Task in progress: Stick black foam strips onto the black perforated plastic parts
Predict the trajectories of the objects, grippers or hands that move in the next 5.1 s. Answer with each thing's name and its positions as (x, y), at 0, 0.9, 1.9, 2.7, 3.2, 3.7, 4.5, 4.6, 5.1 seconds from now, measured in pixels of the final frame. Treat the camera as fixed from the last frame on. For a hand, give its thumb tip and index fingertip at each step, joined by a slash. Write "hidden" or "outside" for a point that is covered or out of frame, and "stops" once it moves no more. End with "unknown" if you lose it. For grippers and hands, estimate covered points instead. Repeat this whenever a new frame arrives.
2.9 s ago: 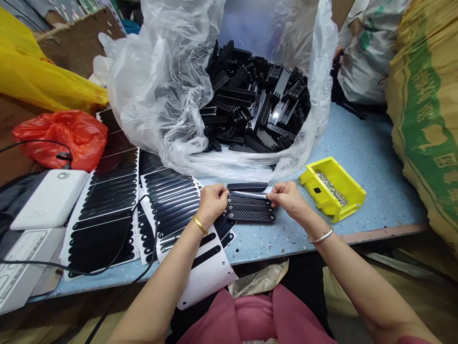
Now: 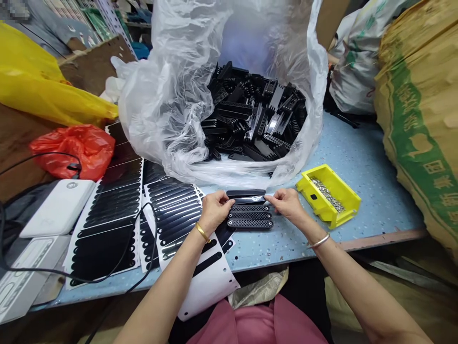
white backing sheet of black foam strips: (184, 233) (184, 233) (184, 233) (184, 233) (184, 233) (184, 233) (194, 267) (198, 272) (195, 257)
left hand: (233, 200)/(230, 204) (237, 206)/(233, 208) (233, 200)/(232, 202) (259, 219)/(264, 202) (228, 212)/(235, 203) (180, 271)/(181, 251) (179, 324)/(191, 305) (183, 332)/(194, 312) (192, 324)/outside
right hand: (265, 195)/(273, 204) (263, 204)/(269, 210) (258, 196)/(266, 204) (265, 196)/(264, 202) (266, 196)/(266, 204) (259, 229)/(254, 224) (229, 256)/(234, 261) (224, 254)/(228, 255) (208, 249)/(212, 244)

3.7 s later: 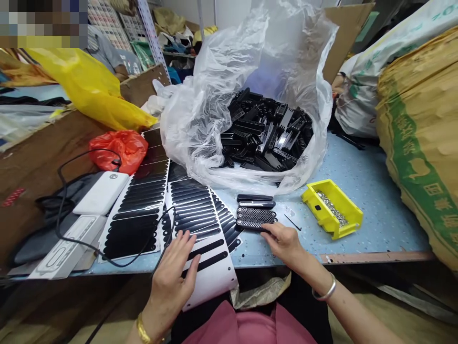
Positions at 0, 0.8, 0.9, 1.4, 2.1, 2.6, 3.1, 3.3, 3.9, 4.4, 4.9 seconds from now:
black foam strip: hidden (193, 256) (193, 256) (193, 256) (208, 241) (205, 244) (102, 194) (178, 217) (251, 240) (289, 228) (286, 210)
white backing sheet of black foam strips: (201, 237) (206, 257) (209, 262) (206, 249) (206, 243) (205, 246) (201, 239) (203, 241) (210, 232) stops
left hand: (196, 255)/(200, 235) (194, 298)/(203, 288) (196, 305)/(205, 294) (201, 306)/(191, 328) (219, 238)/(214, 243) (207, 226)/(205, 236) (66, 198)/(70, 203) (143, 207)/(146, 208) (235, 225)/(235, 222) (234, 217)/(232, 206) (237, 208)/(238, 208)
right hand: (266, 230)/(261, 225) (239, 248)/(241, 255) (234, 246)/(237, 250) (220, 240)/(223, 238) (218, 242)/(219, 237) (216, 234)/(215, 231) (215, 219)/(215, 217) (223, 221)/(220, 218) (266, 240)/(265, 258) (305, 231)/(309, 237) (302, 214)/(306, 220)

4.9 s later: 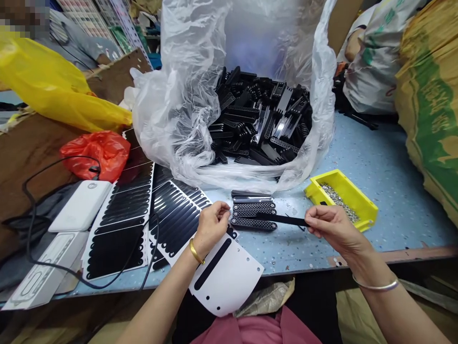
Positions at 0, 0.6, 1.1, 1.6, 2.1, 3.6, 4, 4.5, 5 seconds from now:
black foam strip: (283, 220) (264, 195) (264, 215) (259, 217) (259, 211) (255, 206) (251, 207) stops
left hand: (229, 212)/(231, 211) (234, 217)/(237, 218) (240, 213)/(240, 215) (243, 216)/(240, 220) (241, 217)/(238, 221) (228, 209)/(232, 205) (235, 214)/(237, 205) stops
right hand: (304, 220)/(309, 225) (281, 202)/(284, 206) (286, 214)/(290, 220) (280, 215)/(284, 220) (289, 204)/(286, 206) (275, 204)/(282, 207) (271, 203)/(278, 206) stops

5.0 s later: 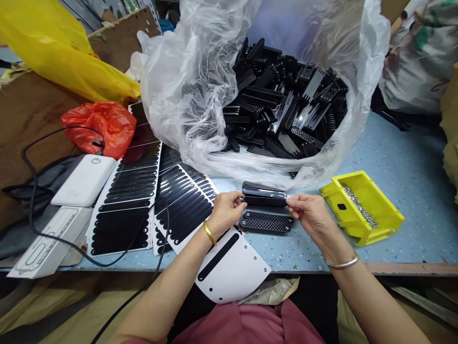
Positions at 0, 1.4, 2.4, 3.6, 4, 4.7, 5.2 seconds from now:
left hand: (245, 203)/(247, 198) (246, 205)/(249, 198) (247, 206)/(250, 198) (247, 200)/(250, 202) (247, 199)/(250, 202) (247, 199)/(250, 198) (272, 232)/(277, 206)

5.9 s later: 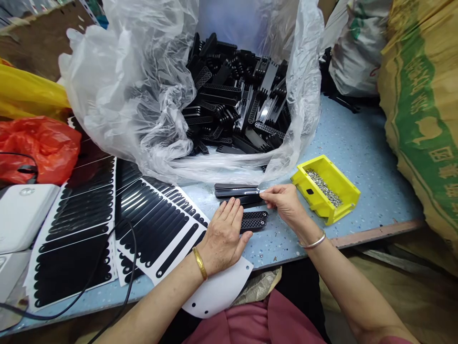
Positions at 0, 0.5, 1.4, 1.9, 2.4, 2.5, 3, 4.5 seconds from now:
black foam strip: (245, 200) (246, 199) (246, 199) (245, 199) (247, 199) (248, 201) (246, 201) (235, 200)
left hand: (249, 232)/(246, 208) (250, 234)/(246, 208) (251, 236)/(246, 208) (250, 237)/(247, 208) (254, 239)/(247, 208) (260, 240)/(253, 207) (264, 233)/(259, 204) (221, 275)/(229, 257)
right hand: (260, 193)/(263, 196) (265, 192)/(263, 199) (270, 192)/(270, 197) (258, 197)/(260, 196) (261, 191)/(264, 200) (260, 193)/(263, 200) (263, 195)/(262, 202) (296, 210)/(294, 213)

